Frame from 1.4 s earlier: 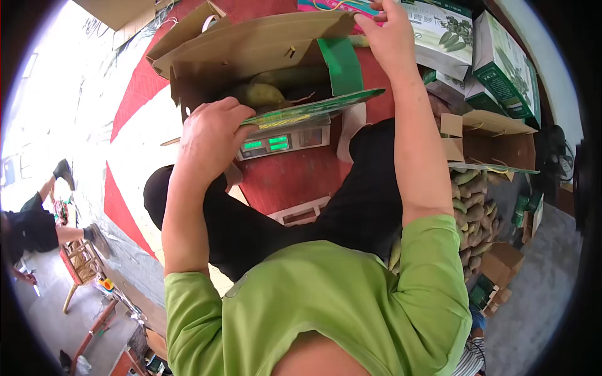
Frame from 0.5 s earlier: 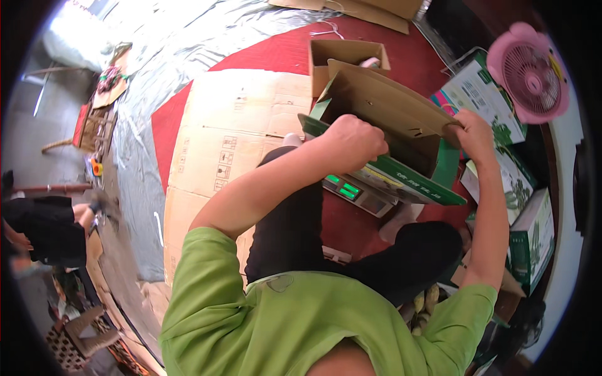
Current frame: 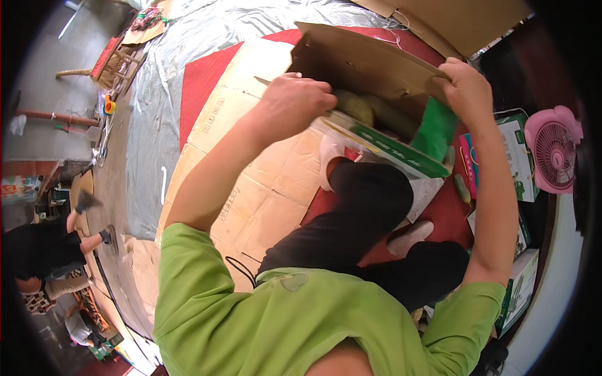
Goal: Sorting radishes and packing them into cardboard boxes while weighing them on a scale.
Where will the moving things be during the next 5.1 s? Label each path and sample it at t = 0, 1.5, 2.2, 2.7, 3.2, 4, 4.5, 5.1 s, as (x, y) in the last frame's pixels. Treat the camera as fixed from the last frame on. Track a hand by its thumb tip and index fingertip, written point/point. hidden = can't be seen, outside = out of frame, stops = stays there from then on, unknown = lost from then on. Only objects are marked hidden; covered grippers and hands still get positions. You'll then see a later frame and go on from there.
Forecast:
green and white cardboard box with yellow handles: (488, 143) (488, 143) (349, 124) (336, 145) (264, 111) (135, 180) (133, 169) (169, 163)
brownish tapered radish: hidden (318, 222) (318, 222) (318, 222) (318, 222) (318, 222) (318, 222) (354, 147)
left hand: (325, 110)/(318, 108) (182, 311)/(181, 307) (200, 279)/(199, 275) (195, 273)/(194, 268) (218, 227)/(217, 211) (135, 256)/(116, 246) (130, 241)/(120, 222) (156, 245)/(154, 236)
right hand: (440, 79)/(442, 78) (288, 128)/(284, 121) (372, 131)/(369, 129) (334, 126)/(337, 121) (280, 113)/(285, 107) (156, 210)/(157, 205) (333, 137)/(333, 134) (357, 165)/(367, 146)

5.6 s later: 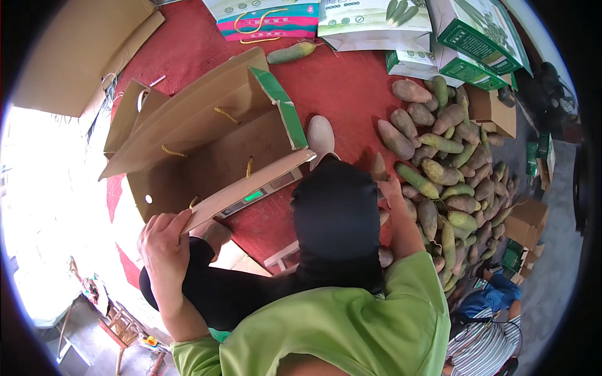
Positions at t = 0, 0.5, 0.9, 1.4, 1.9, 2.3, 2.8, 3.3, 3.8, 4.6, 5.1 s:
green and white cardboard box with yellow handles: (214, 146) (218, 140) (176, 155) (144, 192) (156, 185) (158, 180) (153, 179) (143, 196) (144, 213) (143, 205) (152, 185)
brownish tapered radish: (379, 167) (330, 67) (190, 167) hidden hidden hidden hidden (207, 166) stops
brownish green radish: (329, 253) (329, 253) (329, 253) (329, 253) (329, 253) (325, 205) (319, 179) (308, 135) (93, 228) hidden hidden
left hand: (183, 231)/(186, 213) (195, 208)/(198, 198) (176, 219)/(177, 209) (146, 256)/(144, 247) (148, 251)/(145, 244) (146, 251)/(143, 246) (155, 254)/(152, 242) (158, 252)/(158, 243) (162, 254)/(161, 241) (161, 259)/(160, 244) (154, 253)/(154, 240)
right hand: (373, 185)/(388, 173) (345, 113)/(343, 49) (218, 172)/(205, 150) (148, 196)/(134, 189) (328, 163)/(331, 160) (340, 199)/(330, 189) (338, 209)/(328, 197) (331, 156)/(334, 129) (149, 192)/(115, 167) (132, 234)/(113, 224) (309, 149)/(305, 142)

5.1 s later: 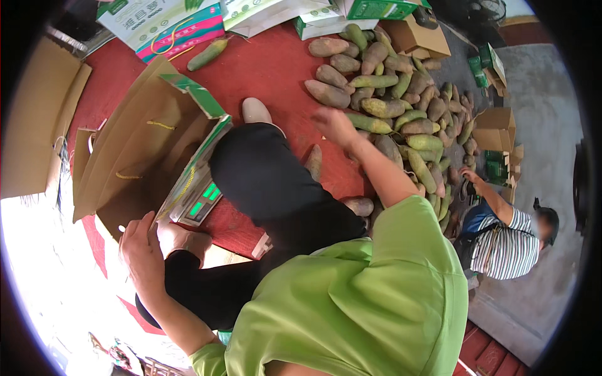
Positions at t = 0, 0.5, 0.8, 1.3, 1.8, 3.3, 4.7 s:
green and white cardboard box with yellow handles: (150, 155) (152, 151) (155, 153) (145, 167) (143, 182) (150, 154) (146, 165)
brownish slender radish: (313, 162) (311, 156) (314, 143) (318, 112) (93, 179) hidden (162, 180)
yellow-green radish with root tail: hidden hidden hidden hidden hidden (405, 156) (279, 20)
left hand: (150, 228)/(150, 214) (150, 233)/(149, 220) (155, 233)/(154, 217) (158, 231)/(157, 218) (160, 231)/(160, 217) (138, 226)/(136, 222) (159, 232)/(158, 215)
right hand: (318, 124)/(315, 117) (308, 177)/(300, 173) (317, 178)/(309, 173) (321, 125)/(320, 99) (132, 179)/(72, 155) (412, 166)/(416, 157) (263, 37)/outside

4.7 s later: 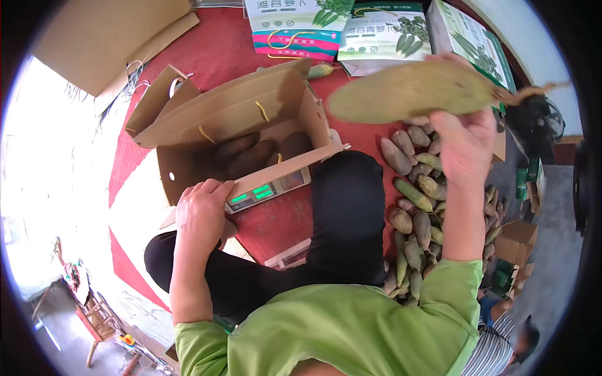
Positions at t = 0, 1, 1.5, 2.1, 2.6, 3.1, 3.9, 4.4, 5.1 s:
green and white cardboard box with yellow handles: (240, 136) (252, 134) (247, 139) (249, 143) (244, 141) (235, 142) (254, 144) stops
yellow-green radish with root tail: (414, 91) (264, 136) stops
long dull green radish: (412, 254) (412, 254) (411, 254) (412, 243) (415, 216) (391, 95) hidden hidden hidden
left hand: (223, 199)/(230, 184) (214, 189)/(218, 175) (205, 183)/(205, 165) (229, 188)/(219, 169) (229, 188)/(224, 176) (234, 196)/(229, 190) (204, 182)/(206, 169) (179, 170)/(183, 160) (181, 168)/(185, 158)
right hand: (426, 113)/(442, 61) (430, 171)/(434, 159) (410, 250)/(417, 237) (407, 253)/(411, 245) (421, 218)/(432, 203) (451, 110)/(468, 82) (381, 215)/(380, 211) (382, 265)/(383, 263) (390, 275)/(396, 265)

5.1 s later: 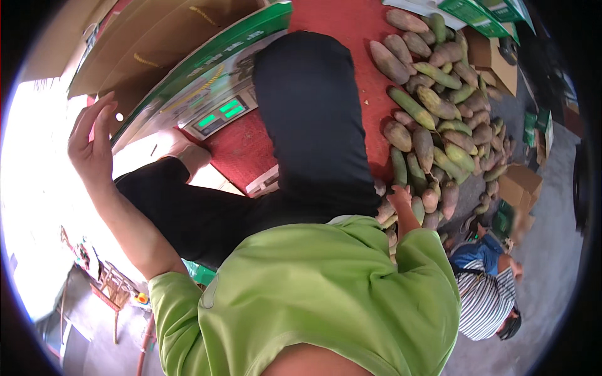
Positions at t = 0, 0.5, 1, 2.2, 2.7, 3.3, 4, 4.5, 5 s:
green and white cardboard box with yellow handles: (179, 61) (179, 61) (158, 57) (157, 62) (172, 55) (181, 49) (181, 49) (181, 49) (167, 53)
slender green radish: (399, 167) (397, 167) (397, 157) (187, 72) stops
reddish brown radish: (430, 200) (430, 200) (430, 200) (430, 200) (430, 200) (430, 200) (428, 192) (432, 170) (434, 143)
left hand: (105, 106)/(109, 94) (123, 107)/(121, 97) (140, 131)/(138, 126) (137, 116)/(137, 114) (127, 110)/(129, 101) (114, 112)/(118, 102) (111, 116)/(115, 104) (129, 109)/(129, 102) (140, 120)/(136, 111)
right hand: (388, 197)/(394, 186) (388, 190)/(390, 182) (408, 172)/(410, 164) outside (373, 151)/(372, 148) (360, 182)/(358, 179) (427, 191)/(428, 182) (426, 192)/(430, 187) (428, 192)/(433, 188)

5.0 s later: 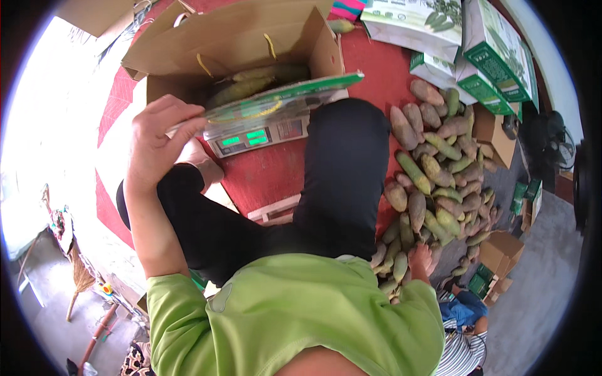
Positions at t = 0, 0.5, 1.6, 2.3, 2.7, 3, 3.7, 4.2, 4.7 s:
green and white cardboard box with yellow handles: (243, 70) (230, 68) (247, 77) (250, 75) (250, 75) (250, 75) (238, 73) (238, 75) (234, 78)
reddish brown radish: (428, 207) (435, 176) (287, 63) stops
green radish: (400, 266) (400, 266) (400, 266) (400, 266) (405, 230) (407, 229) (413, 192) outside (175, 84)
left hand: (198, 122)/(197, 112) (206, 136)/(204, 127) (183, 125)/(189, 114) (151, 98)/(157, 87) (168, 101)/(173, 89) (167, 104)/(169, 92) (184, 126)/(184, 120) (186, 124)/(187, 121) (184, 130)/(184, 122)
right hand: (413, 250)/(419, 246) (442, 194)/(457, 179) (410, 108)/(414, 90) (387, 243)/(393, 236) (401, 254)/(406, 246) (402, 253)/(407, 249) (428, 199)/(438, 189) unknown

